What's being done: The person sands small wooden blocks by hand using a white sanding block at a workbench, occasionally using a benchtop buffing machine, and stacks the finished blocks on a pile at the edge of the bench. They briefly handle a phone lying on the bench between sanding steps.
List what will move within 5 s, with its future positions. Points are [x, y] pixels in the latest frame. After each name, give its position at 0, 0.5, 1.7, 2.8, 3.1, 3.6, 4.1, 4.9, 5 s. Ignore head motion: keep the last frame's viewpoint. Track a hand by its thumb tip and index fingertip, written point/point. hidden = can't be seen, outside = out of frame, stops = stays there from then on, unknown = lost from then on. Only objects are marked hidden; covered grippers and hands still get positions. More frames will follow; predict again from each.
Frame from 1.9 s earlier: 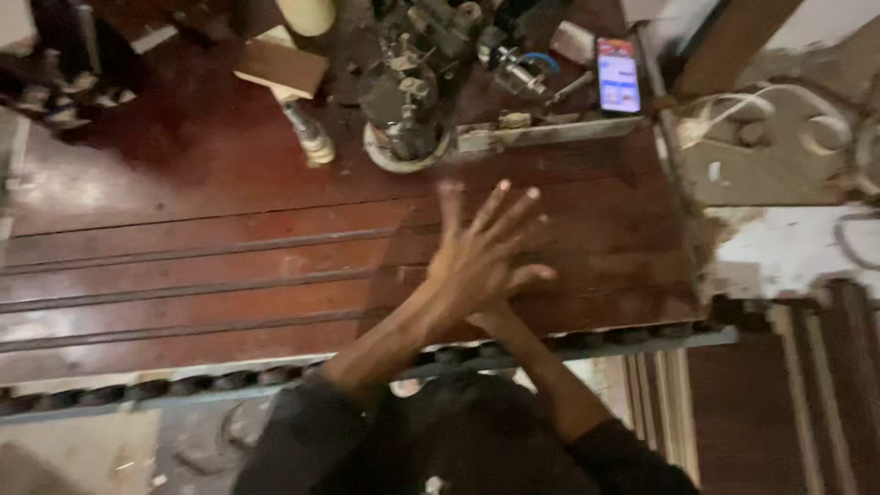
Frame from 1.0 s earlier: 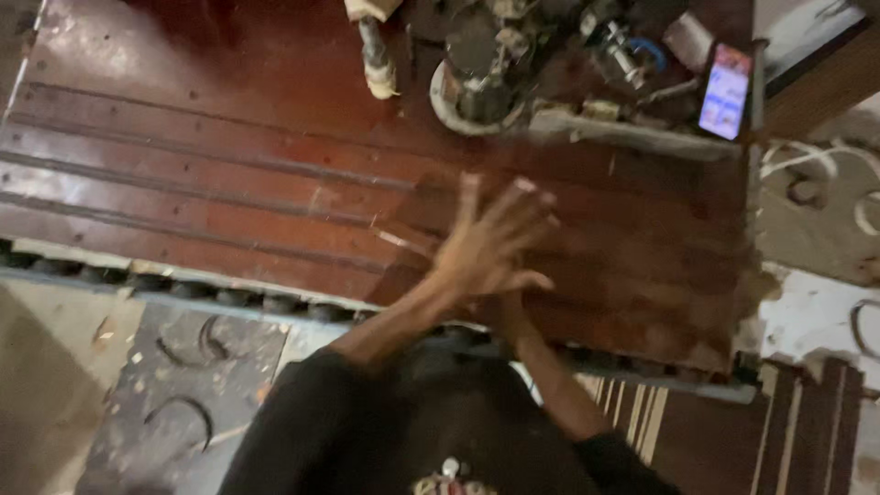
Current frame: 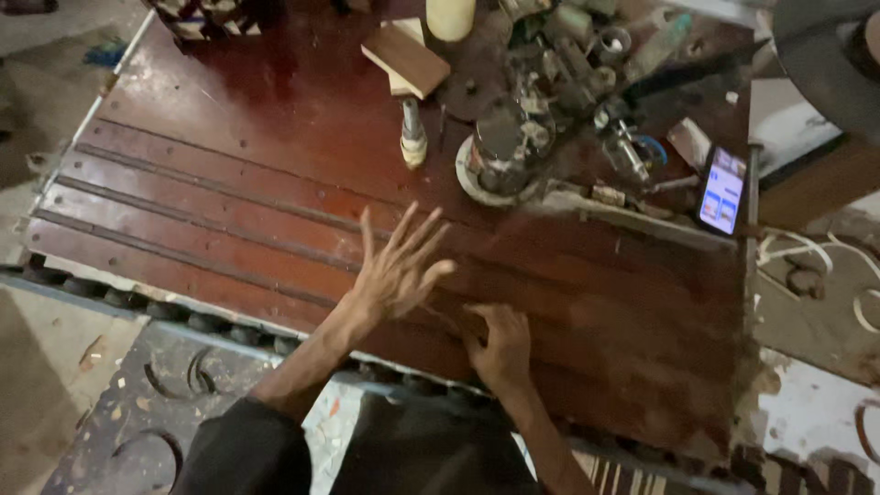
white-faced wooden block: [451, 311] hidden [455, 324] [524, 425] [462, 292] [293, 212] outside outside outside
brown wooden block: [406, 60] [406, 60] [406, 60] [406, 60] [406, 60] [406, 60] [406, 60] [236, 65] [165, 160]
left hand: [461, 267]/[450, 226] [578, 346]/[578, 275] [579, 402]/[597, 316] [476, 408]/[484, 403] [416, 326]/[428, 297] [281, 239]/[307, 229] [319, 240]/[303, 227] [266, 214]/[253, 199] [269, 231]/[271, 217]
right hand: [458, 322]/[467, 306] [461, 336]/[474, 301] [467, 349]/[478, 330] [487, 440]/[482, 405] [472, 268]/[476, 238] [386, 274]/[345, 215] outside [277, 149]/[249, 77] [218, 207]/[194, 137]

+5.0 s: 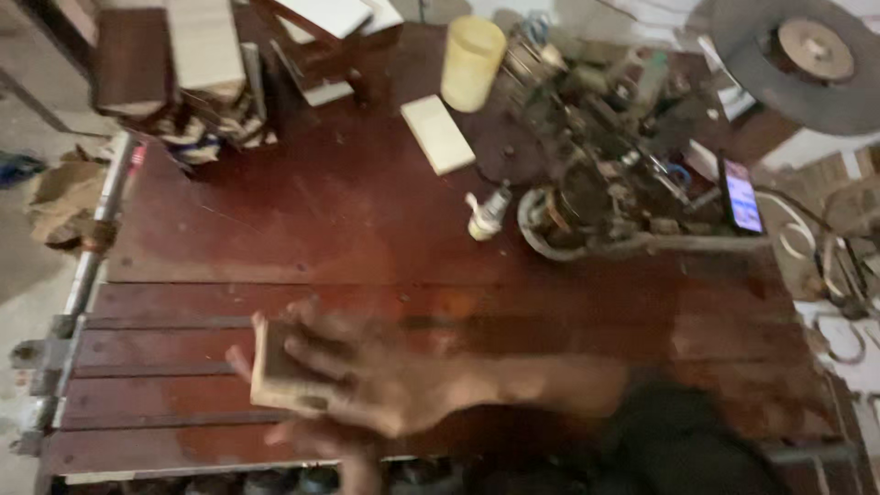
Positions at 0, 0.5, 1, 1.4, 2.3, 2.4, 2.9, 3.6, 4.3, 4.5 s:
brown wooden block: [300, 368] [417, 351] [515, 286] [519, 303] [532, 296] [495, 279] [434, 291] [457, 294] [422, 257] [438, 259]
left hand: [318, 361]/[306, 340] [381, 369]/[357, 321] [499, 307]/[484, 275] [503, 315]/[487, 285] [485, 288]/[472, 272] [447, 242]/[434, 227] [401, 275]/[396, 270] [460, 330]/[424, 295] [405, 256]/[425, 198] [459, 291]/[425, 218]
right hand: [322, 381]/[283, 313] [444, 405]/[440, 341] [511, 317]/[517, 271] [514, 331]/[523, 291] [507, 319]/[515, 285] [470, 303]/[478, 271] [426, 325]/[415, 305] [501, 351]/[461, 324] [608, 446]/[600, 434] [598, 429]/[599, 381]

